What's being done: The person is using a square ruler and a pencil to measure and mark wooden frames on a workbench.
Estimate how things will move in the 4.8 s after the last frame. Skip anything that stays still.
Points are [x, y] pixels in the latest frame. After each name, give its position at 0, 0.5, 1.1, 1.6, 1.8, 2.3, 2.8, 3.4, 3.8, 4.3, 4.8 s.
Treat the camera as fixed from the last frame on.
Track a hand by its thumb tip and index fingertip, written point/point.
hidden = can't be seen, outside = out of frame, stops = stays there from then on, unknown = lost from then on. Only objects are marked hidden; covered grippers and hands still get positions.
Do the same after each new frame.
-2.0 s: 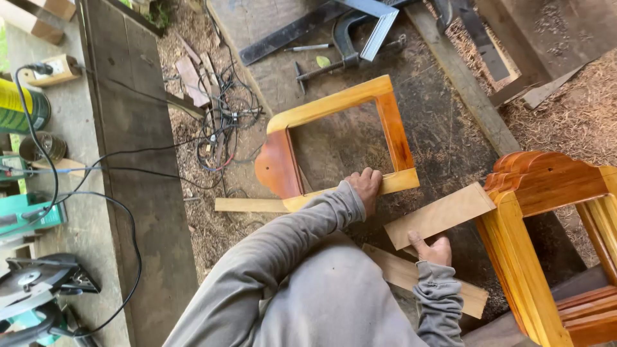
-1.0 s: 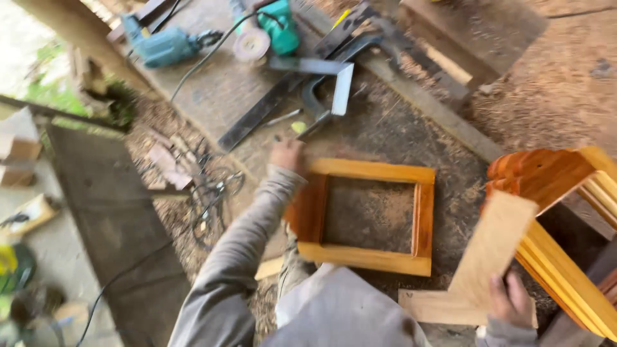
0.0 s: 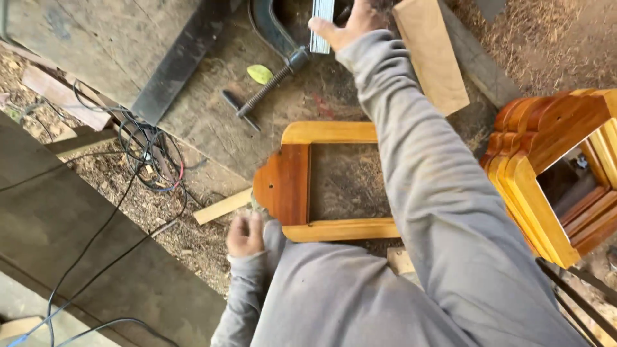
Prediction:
silver pencil: [247, 220] [253, 210] [304, 192] [315, 186] [315, 185] [317, 185] [317, 184] [316, 185] [286, 205] [297, 176] [301, 169]
small metal square ruler: [322, 21] [364, 18] [388, 159] [391, 158] [393, 158] [394, 155] stops
left hand: [253, 213]/[253, 220] [268, 211]/[264, 222] [296, 190]/[293, 167] [304, 187]/[302, 160] [305, 187]/[304, 160] [301, 191]/[304, 159] [303, 186]/[303, 159] [308, 187]/[303, 159] [294, 191]/[297, 178] [303, 165]/[300, 156] [307, 160]/[306, 150]
right hand: [321, 21]/[346, 12] [367, 7]/outside [436, 191]/[420, 186] [434, 188]/[424, 189] [436, 188]/[428, 190] [434, 184]/[427, 188] stops

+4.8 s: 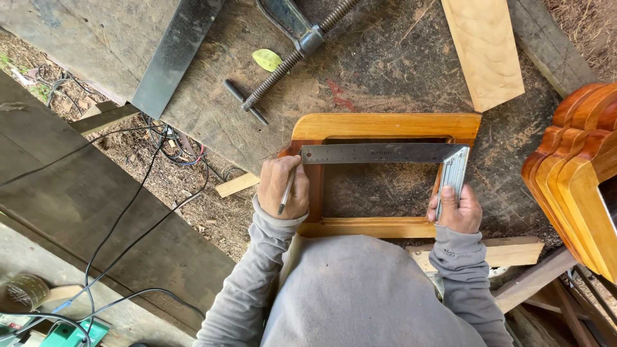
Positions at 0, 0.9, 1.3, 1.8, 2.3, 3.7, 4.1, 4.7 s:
silver pencil: [287, 191] [295, 192] [273, 206] [268, 234] [326, 244] [332, 241] stops
small metal square ruler: [405, 153] [403, 155] [449, 175] [330, 174] [323, 192] [332, 188] stops
left hand: [299, 167]/[297, 158] [303, 171]/[298, 159] [279, 191]/[277, 173] [272, 218]/[268, 206] [325, 262]/[331, 249] [330, 262]/[335, 251] stops
right hand: [447, 186]/[441, 188] [446, 187]/[439, 187] [480, 230]/[480, 209] [358, 234]/[356, 214] [349, 242]/[352, 214] [334, 176]/[337, 177] stops

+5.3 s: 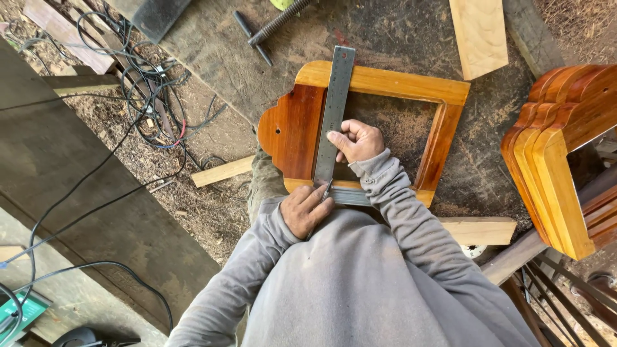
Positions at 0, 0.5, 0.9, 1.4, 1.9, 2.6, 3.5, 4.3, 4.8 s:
silver pencil: [327, 191] [304, 183] [313, 112] [310, 118] [297, 214] [302, 221] [254, 217] [250, 200] [278, 140]
small metal square ruler: [330, 140] [332, 140] [332, 142] [331, 140] [331, 135] [332, 140] [353, 138] [403, 190] [380, 129]
left hand: [323, 211]/[330, 200] [321, 184]/[309, 168] [323, 102]/[322, 95] [319, 113]/[320, 109] [302, 207]/[305, 195] [304, 209]/[308, 201] [264, 194]/[263, 185] [260, 186]/[253, 168] [302, 122]/[294, 123]
right hand: [331, 135]/[334, 138] [332, 138]/[336, 141] [333, 137]/[334, 138] [332, 137]/[333, 139] [332, 132]/[335, 135] [332, 132]/[338, 137] [352, 129]/[350, 131] [402, 211]/[401, 174] [377, 152]/[384, 114]

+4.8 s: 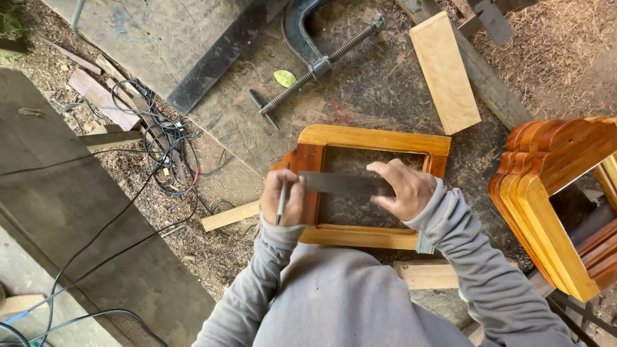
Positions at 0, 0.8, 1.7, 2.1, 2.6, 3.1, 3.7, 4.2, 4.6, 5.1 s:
silver pencil: [282, 197] [299, 164] [294, 163] [298, 163] [289, 166] [281, 253] [282, 269] stops
small metal square ruler: [371, 186] [381, 148] [381, 147] [382, 148] [381, 147] [367, 223] [361, 235] stops
left hand: [304, 181]/[296, 182] [306, 152]/[308, 144] [304, 147]/[302, 140] [307, 144]/[305, 137] [300, 148]/[299, 144] [287, 236]/[288, 221] [290, 250]/[291, 237] stops
right hand: [370, 205]/[373, 173] [384, 160]/[375, 135] [389, 157]/[375, 136] [388, 160]/[375, 137] [389, 161]/[375, 138] [373, 236]/[364, 215] [366, 248]/[358, 228] [365, 246]/[356, 226] stops

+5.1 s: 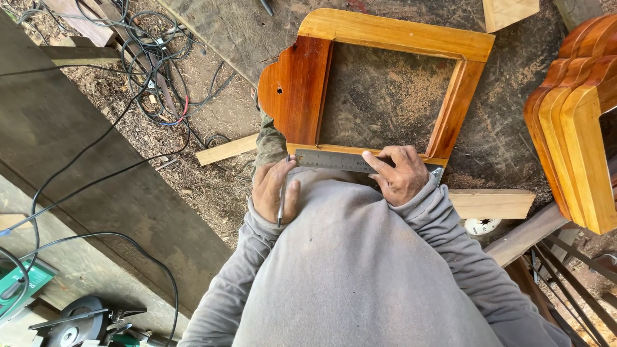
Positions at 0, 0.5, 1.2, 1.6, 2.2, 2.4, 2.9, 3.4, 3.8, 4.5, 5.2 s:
silver pencil: [282, 195] [281, 194] [282, 193] [283, 193] [255, 208] [269, 213] [349, 208] [391, 215] [322, 174] [343, 191] [344, 195]
small metal square ruler: [370, 164] [370, 164] [370, 164] [371, 164] [379, 165] [443, 166] [414, 166] [408, 152] [299, 131] [321, 147] [317, 139]
left hand: [295, 180]/[291, 160] [290, 171]/[290, 166] [290, 171]/[291, 165] [291, 169]/[291, 165] [257, 180]/[254, 165] [278, 194]/[274, 185] [362, 235]/[363, 210] [373, 232]/[393, 225] [319, 193]/[330, 178] [340, 210]/[343, 199] [345, 214]/[344, 203]
right hand: [374, 177]/[365, 154] [375, 176]/[367, 154] [376, 176]/[366, 153] [375, 176]/[367, 153] [383, 182]/[386, 158] [419, 175]/[432, 148] [423, 163]/[424, 134] [407, 151]/[404, 123] [374, 179]/[374, 157] [329, 134]/[346, 64] [320, 128]/[330, 47]

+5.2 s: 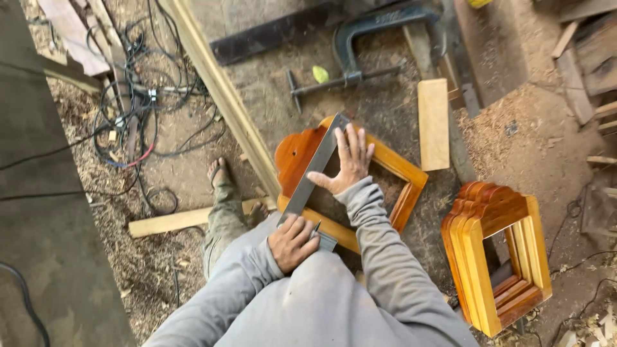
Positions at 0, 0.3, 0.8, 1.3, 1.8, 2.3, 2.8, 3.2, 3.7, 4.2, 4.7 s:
silver pencil: [316, 228] [314, 234] [312, 233] [308, 228] [311, 231] stops
left hand: [310, 247]/[315, 235] [307, 252]/[314, 239] [307, 248]/[313, 235] [303, 245]/[307, 234] [306, 251]/[310, 239] [301, 256]/[308, 243] [302, 250]/[305, 240] [302, 255]/[309, 244] [302, 256]/[309, 245] [300, 257]/[307, 246] [301, 251]/[305, 243]
right hand: [309, 177]/[340, 129] [309, 183]/[342, 137] [308, 181]/[340, 134] [305, 177]/[337, 129] [304, 178]/[337, 127] [304, 185]/[337, 136] [305, 180]/[337, 129] [308, 184]/[339, 134] [308, 185]/[324, 139] stops

